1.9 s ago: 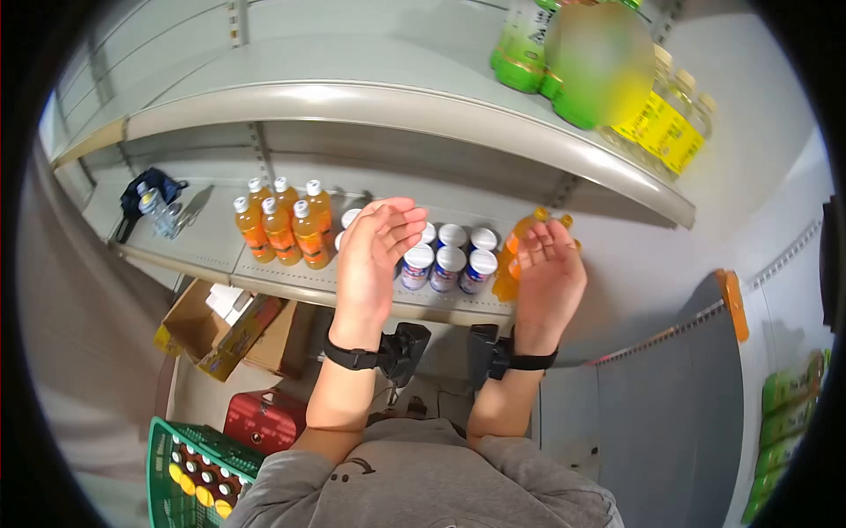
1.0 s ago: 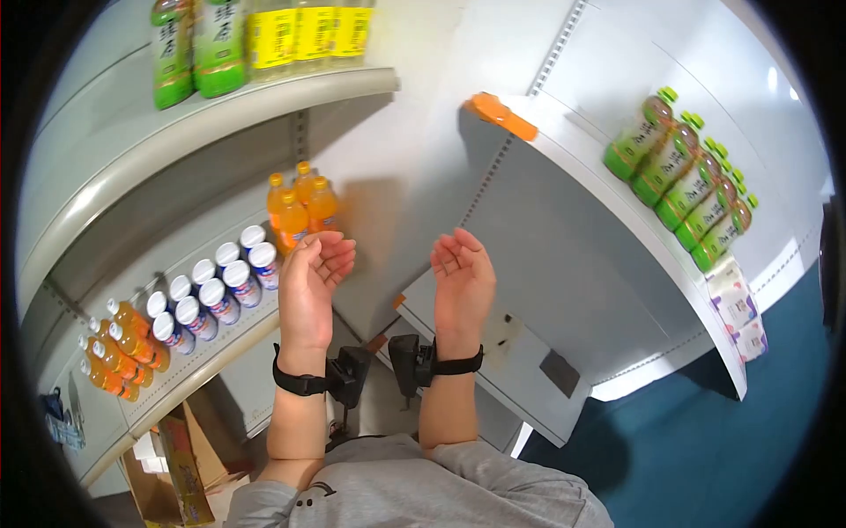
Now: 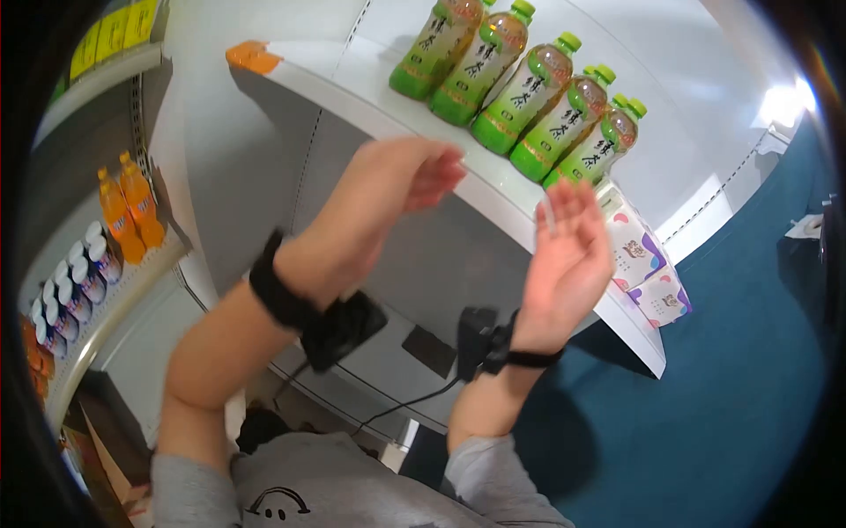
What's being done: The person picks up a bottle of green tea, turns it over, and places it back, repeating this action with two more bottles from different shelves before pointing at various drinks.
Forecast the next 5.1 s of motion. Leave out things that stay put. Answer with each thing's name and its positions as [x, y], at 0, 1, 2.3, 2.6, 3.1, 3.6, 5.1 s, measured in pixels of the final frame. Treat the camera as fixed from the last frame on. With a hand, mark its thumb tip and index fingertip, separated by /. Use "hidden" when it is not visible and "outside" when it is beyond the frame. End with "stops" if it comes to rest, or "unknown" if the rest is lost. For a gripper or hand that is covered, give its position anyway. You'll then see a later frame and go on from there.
green tea bottle: [598, 149] [608, 161] [572, 87] [371, 51] [91, 67] hidden hidden
left hand: [435, 142]/[455, 155] [624, 142]/[615, 149] [536, 137]/[517, 94] [306, 146]/[312, 74] unknown
right hand: [600, 213]/[584, 186] [619, 145]/[615, 157] [587, 201]/[588, 136] [424, 181]/[432, 96] [71, 151]/[109, 61] unknown

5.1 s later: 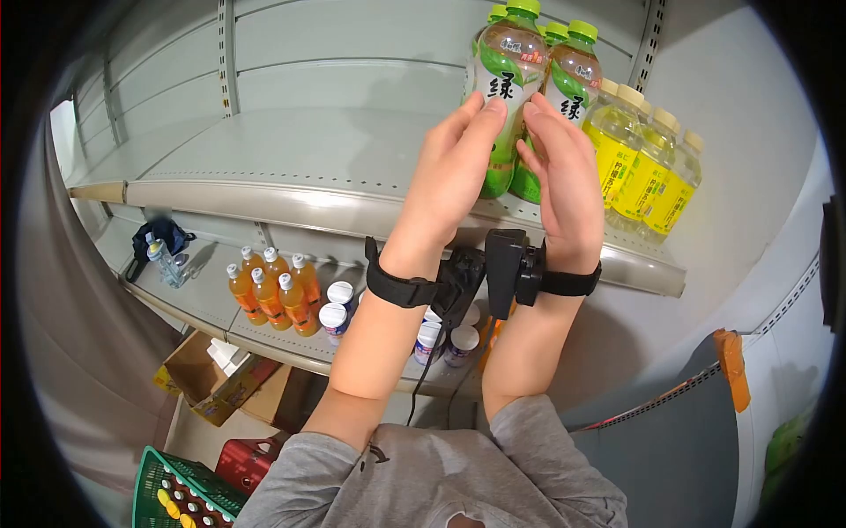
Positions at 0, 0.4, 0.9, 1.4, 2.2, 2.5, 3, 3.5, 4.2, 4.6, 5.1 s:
left hand: [496, 102]/[496, 99] [491, 118]/[480, 112] [493, 111]/[512, 116] [493, 110]/[507, 113] [355, 252]/[388, 243] [416, 291]/[430, 292] [535, 357]/[541, 355] [613, 461]/[618, 456] outside unknown
right hand: [537, 105]/[524, 93] [550, 138]/[533, 129] [526, 131]/[510, 126] [521, 127]/[512, 124] [570, 308]/[557, 289] [561, 360]/[553, 345] [638, 453]/[638, 441] [659, 522]/[665, 510] unknown

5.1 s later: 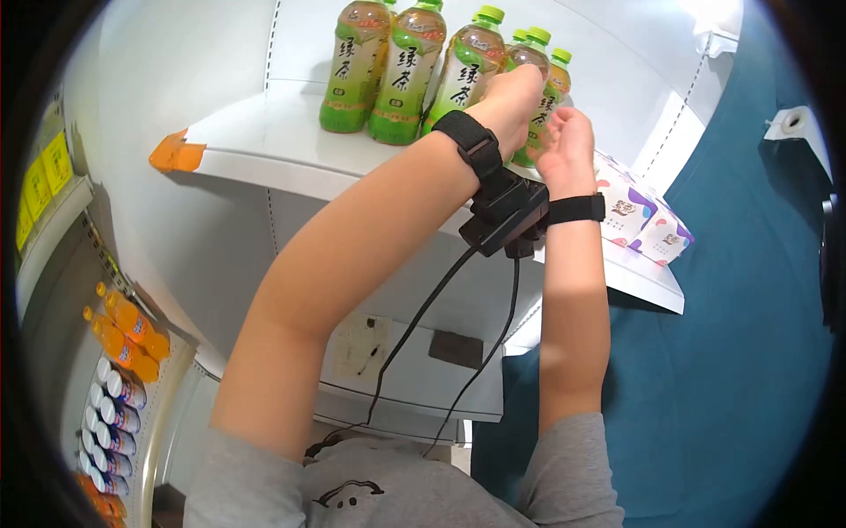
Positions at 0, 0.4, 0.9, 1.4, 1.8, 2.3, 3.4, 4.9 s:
green tea bottle: [527, 95] [524, 87] [534, 86] [579, 115] [438, 158] [113, 227] hidden hidden
left hand: [533, 78]/[532, 86] [545, 75]/[542, 83] [555, 69]/[563, 88] [609, 158]/[553, 125] [477, 293]/[368, 187] [110, 389]/[86, 300] unknown
right hand: [561, 102]/[548, 103] [539, 92]/[526, 94] [544, 91]/[534, 88] [616, 162]/[596, 123] [501, 277]/[469, 223] [108, 333]/[97, 259] unknown

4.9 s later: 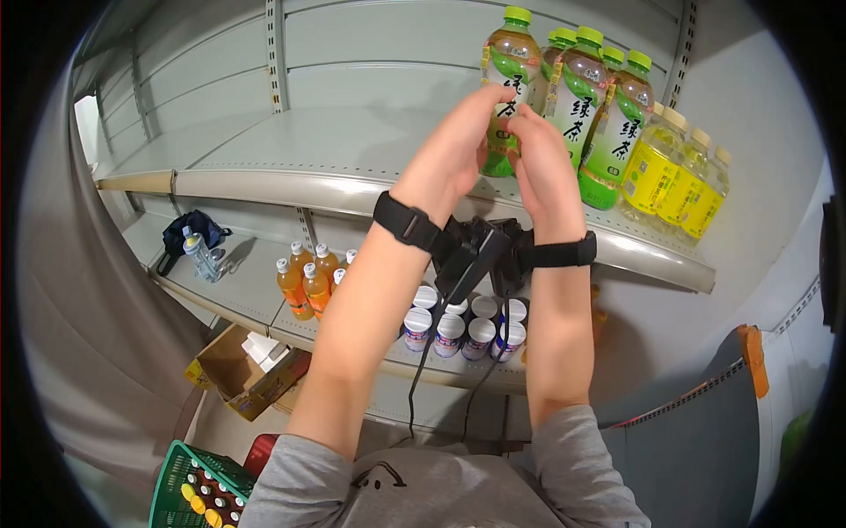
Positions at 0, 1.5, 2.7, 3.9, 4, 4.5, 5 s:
left hand: [512, 87]/[504, 109] [507, 69]/[509, 96] [388, 291]/[406, 290] unknown
right hand: [509, 118]/[505, 104] [496, 88]/[491, 88] [541, 337]/[557, 304] unknown

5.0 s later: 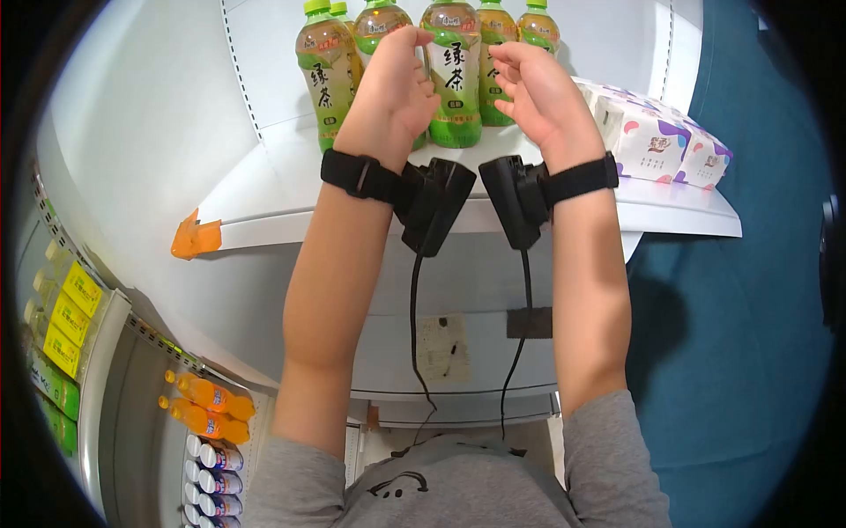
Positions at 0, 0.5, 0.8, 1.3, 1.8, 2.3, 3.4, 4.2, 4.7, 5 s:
green tea bottle: [453, 69] [451, 70] [474, 72] [469, 82] [259, 308] [107, 447] hidden hidden hidden hidden
left hand: [427, 36]/[432, 61] [447, 39]/[446, 63] [464, 36]/[466, 60] [475, 294]/[394, 143] [314, 447]/[217, 376] outside/[121, 493] unknown
right hand: [490, 44]/[486, 48] [467, 60]/[462, 64] [486, 62]/[476, 67] [555, 245]/[557, 123] [371, 412]/[316, 313] [176, 522]/[125, 463] unknown

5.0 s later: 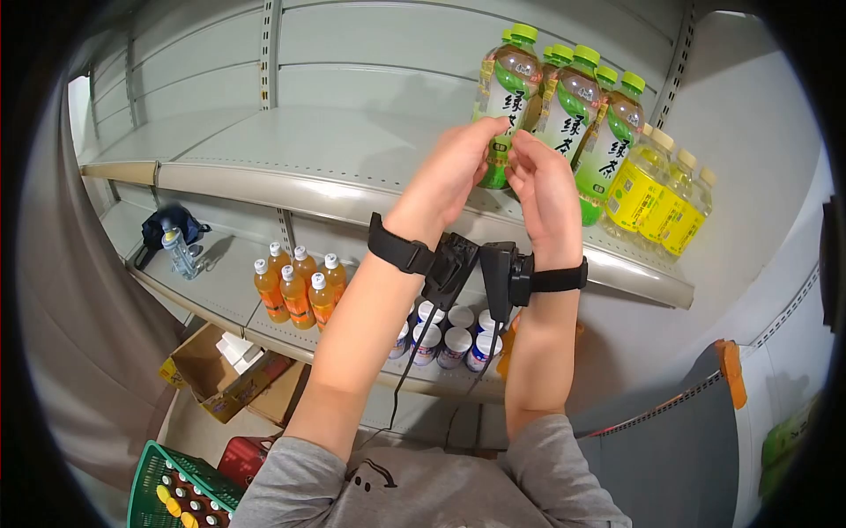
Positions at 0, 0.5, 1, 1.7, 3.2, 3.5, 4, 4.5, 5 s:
left hand: [502, 121]/[495, 140] [512, 119]/[498, 140] [348, 187]/[373, 175] [332, 248]/[347, 250] outside outside unknown
right hand: [522, 138]/[508, 129] [515, 135]/[518, 145] [605, 242]/[603, 216] [547, 328]/[546, 310] unknown

